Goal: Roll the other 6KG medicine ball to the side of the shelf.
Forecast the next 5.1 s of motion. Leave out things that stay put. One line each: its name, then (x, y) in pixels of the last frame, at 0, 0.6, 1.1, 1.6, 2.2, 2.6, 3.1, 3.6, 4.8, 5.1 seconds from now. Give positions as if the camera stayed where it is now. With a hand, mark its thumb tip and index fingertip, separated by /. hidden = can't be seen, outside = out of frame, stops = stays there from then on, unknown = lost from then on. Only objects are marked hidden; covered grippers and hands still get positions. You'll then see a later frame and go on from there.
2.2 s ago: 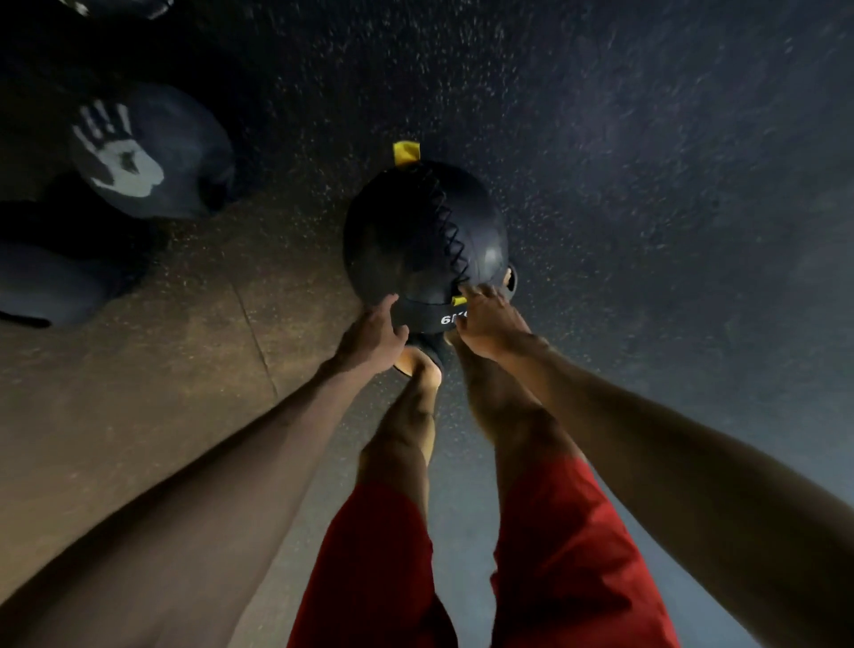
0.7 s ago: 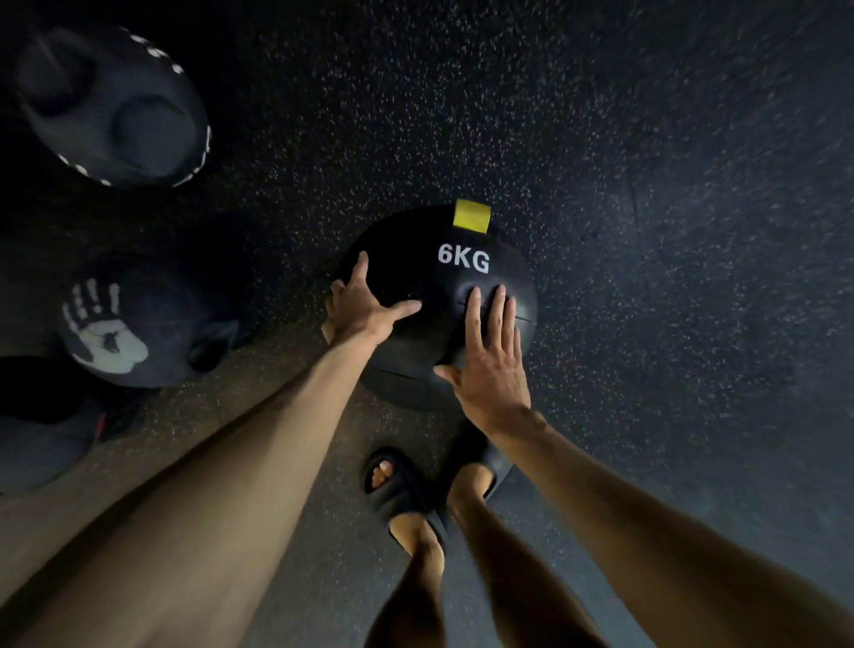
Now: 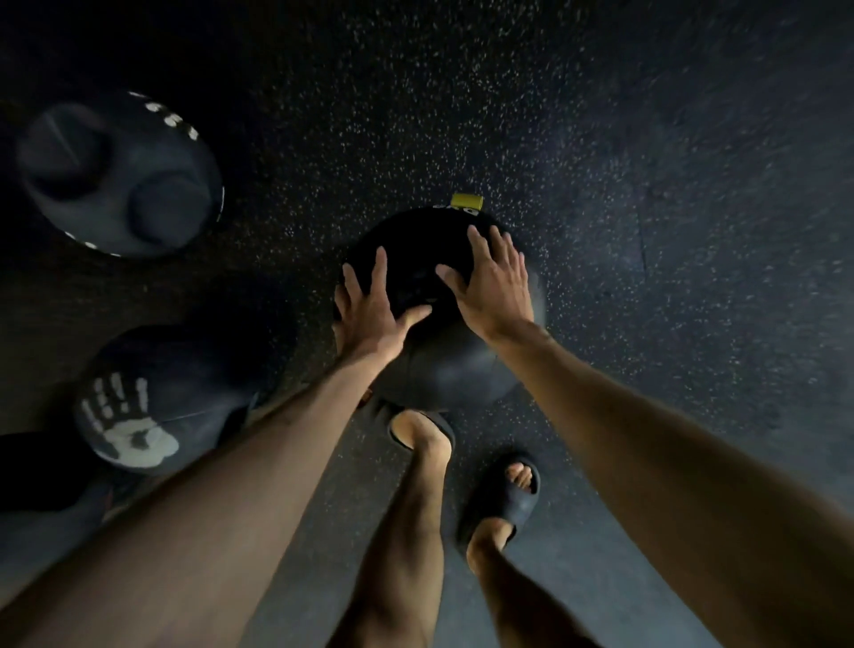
large black 6KG medicine ball with yellow tabs: (443, 307) (416, 218) (396, 122) (392, 26) outside outside outside outside outside outside
left hand: (424, 306)/(377, 251) (366, 189)/(330, 167) (359, 86)/(308, 59) outside outside outside outside outside outside outside
right hand: (440, 263)/(477, 224) (427, 216)/(466, 159) (402, 67)/(437, 35) outside outside outside outside outside outside outside

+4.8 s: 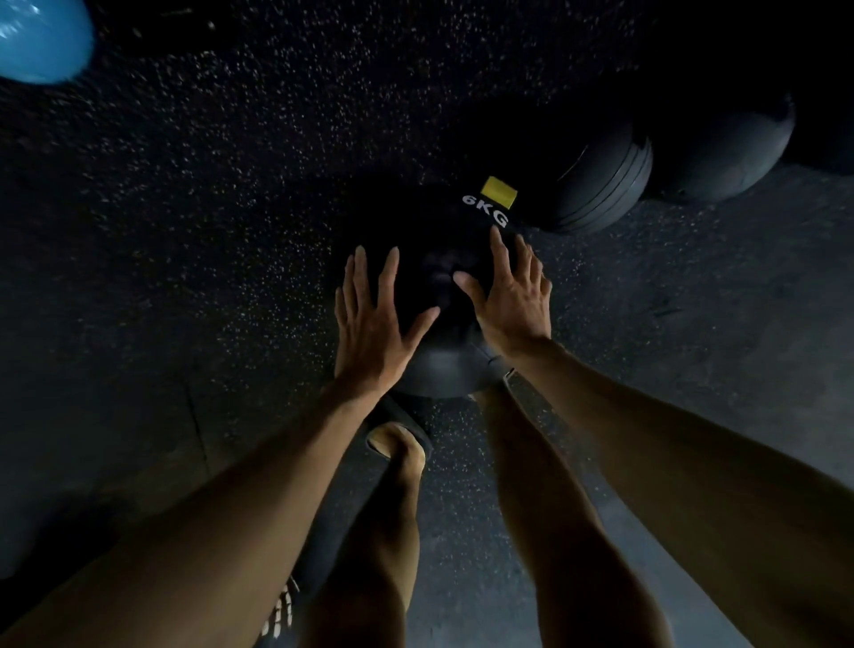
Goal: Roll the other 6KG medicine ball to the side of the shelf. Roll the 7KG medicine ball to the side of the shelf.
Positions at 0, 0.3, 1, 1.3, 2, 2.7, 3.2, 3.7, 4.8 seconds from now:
large black 6KG medicine ball with yellow tabs: (440, 287) (443, 253) (429, 182) (430, 167) (423, 173) stops
left hand: (436, 307)/(390, 250) (444, 261)/(403, 196) (450, 186)/(398, 131) (444, 160)/(395, 103) (300, 343)/(289, 334) outside outside outside outside
right hand: (461, 271)/(501, 229) (464, 170)/(497, 154) (458, 101)/(495, 63) (467, 87)/(497, 57) (478, 320)/(506, 309) outside outside outside outside

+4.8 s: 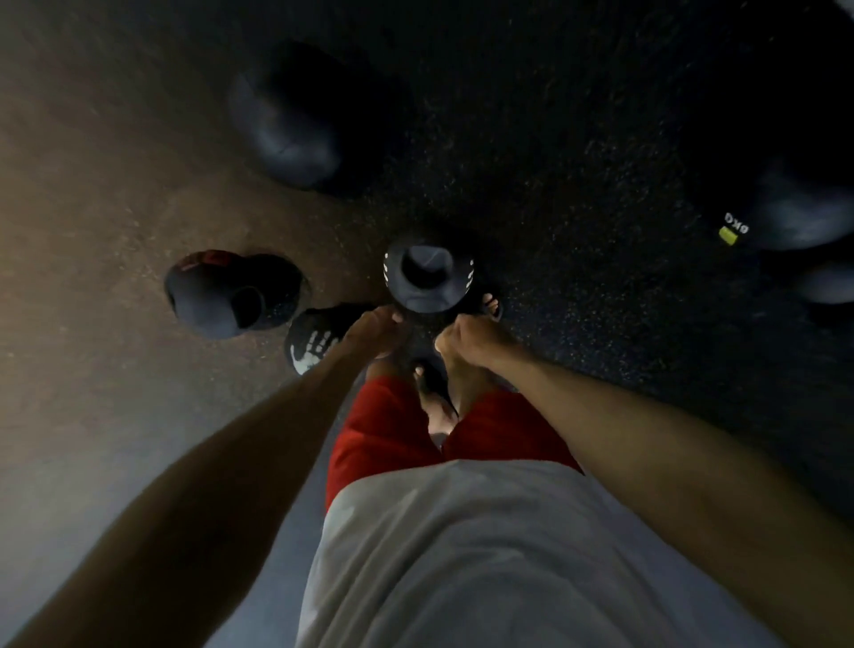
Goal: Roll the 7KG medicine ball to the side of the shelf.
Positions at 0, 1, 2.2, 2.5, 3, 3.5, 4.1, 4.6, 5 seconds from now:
black 7KG handled medicine ball with pale yellow handprints: (428, 271) (428, 272) (491, 219) (509, 202) (551, 185) (586, 180) (639, 150) (679, 125) (706, 103)
left hand: (401, 325)/(399, 321) (396, 275)/(384, 261) (505, 193)/(486, 167) (518, 192)/(510, 160) (587, 162)/(578, 136) (599, 178)/(617, 142) (676, 113)/(673, 92) (705, 100)/(699, 70) (759, 56)/(748, 39)
right hand: (454, 329)/(461, 332) (425, 279)/(427, 289) (493, 215)/(522, 208) (536, 192)/(561, 194) (544, 192)/(578, 189) (603, 197)/(608, 190) (640, 145)/(683, 158) (728, 100)/(746, 124) (731, 91)/(765, 98)

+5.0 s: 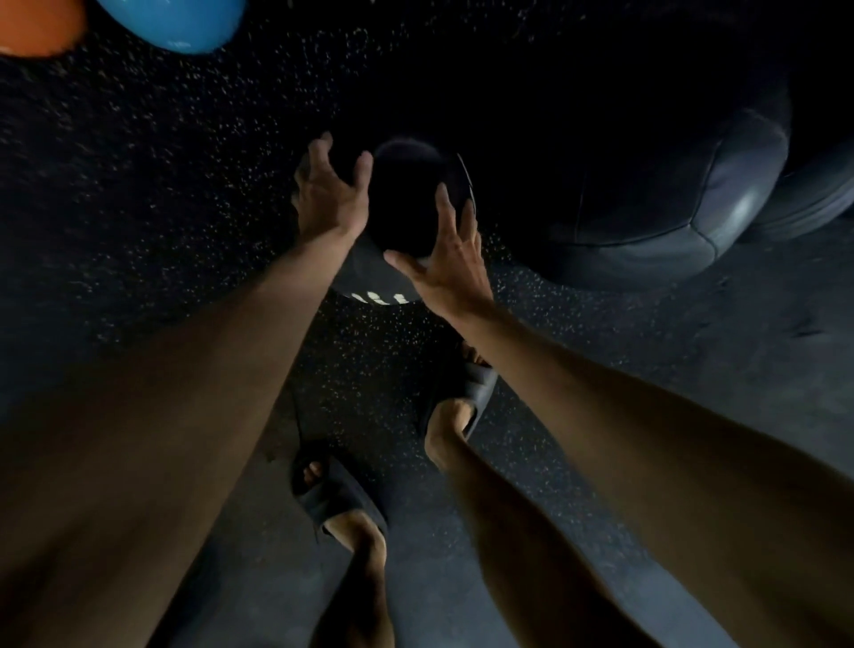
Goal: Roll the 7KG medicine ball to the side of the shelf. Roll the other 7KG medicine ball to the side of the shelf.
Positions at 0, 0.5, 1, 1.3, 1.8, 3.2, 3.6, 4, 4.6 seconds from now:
black 7KG handled medicine ball with pale yellow handprints: (390, 218) (361, 224) (372, 207) (392, 184) (383, 183) (383, 183) (383, 183) hidden hidden
left hand: (366, 155)/(328, 133) (313, 226)/(281, 192) (321, 184)/(305, 131) (385, 127)/(402, 76) (303, 232)/(310, 194) outside outside outside outside
right hand: (386, 251)/(444, 186) (401, 263)/(431, 210) (374, 247)/(417, 239) (364, 219)/(369, 228) (383, 283)/(394, 282) outside outside outside outside

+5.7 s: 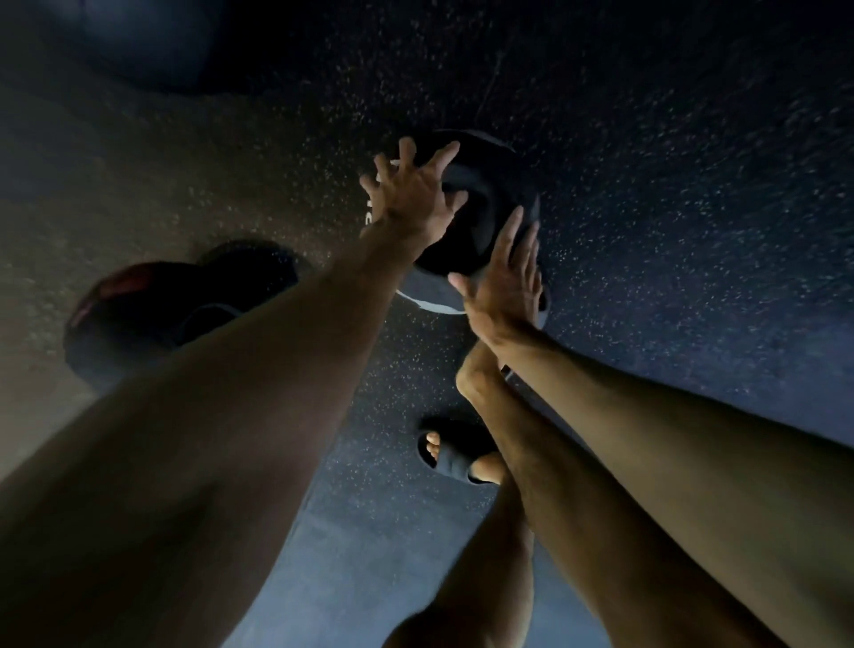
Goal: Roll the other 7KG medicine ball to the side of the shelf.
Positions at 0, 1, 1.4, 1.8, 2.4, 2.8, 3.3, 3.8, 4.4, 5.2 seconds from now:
black handled medicine ball with grey handprints: (452, 223) (434, 150) (424, 79) outside outside outside outside outside outside outside
left hand: (462, 189)/(449, 135) (420, 176)/(350, 109) (408, 24)/(353, 21) outside outside outside outside outside outside outside
right hand: (452, 270)/(519, 208) (449, 148)/(488, 86) (421, 72)/(489, 2) outside outside outside outside outside outside outside

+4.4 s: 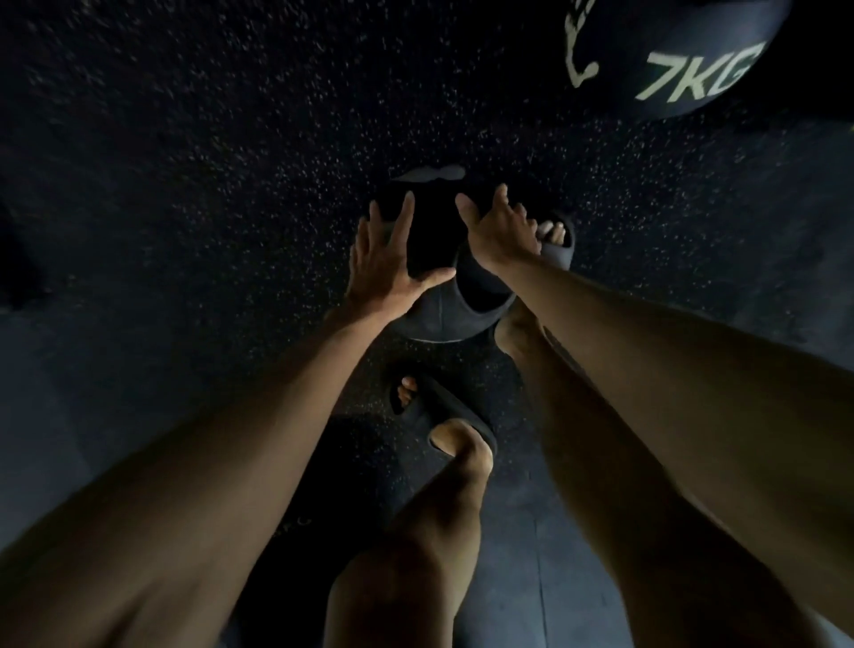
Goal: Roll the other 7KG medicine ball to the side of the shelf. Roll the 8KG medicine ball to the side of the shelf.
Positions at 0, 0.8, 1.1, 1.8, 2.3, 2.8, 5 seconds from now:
black handled medicine ball with grey handprints: (436, 254) (457, 171) (456, 125) (478, 26) outside (472, 2) (472, 2)
left hand: (454, 264)/(408, 192) (487, 117)/(445, 67) (483, 17)/outside outside outside outside unknown
right hand: (465, 195)/(507, 184) (497, 118)/(528, 110) (512, 28)/(548, 21) outside outside outside outside

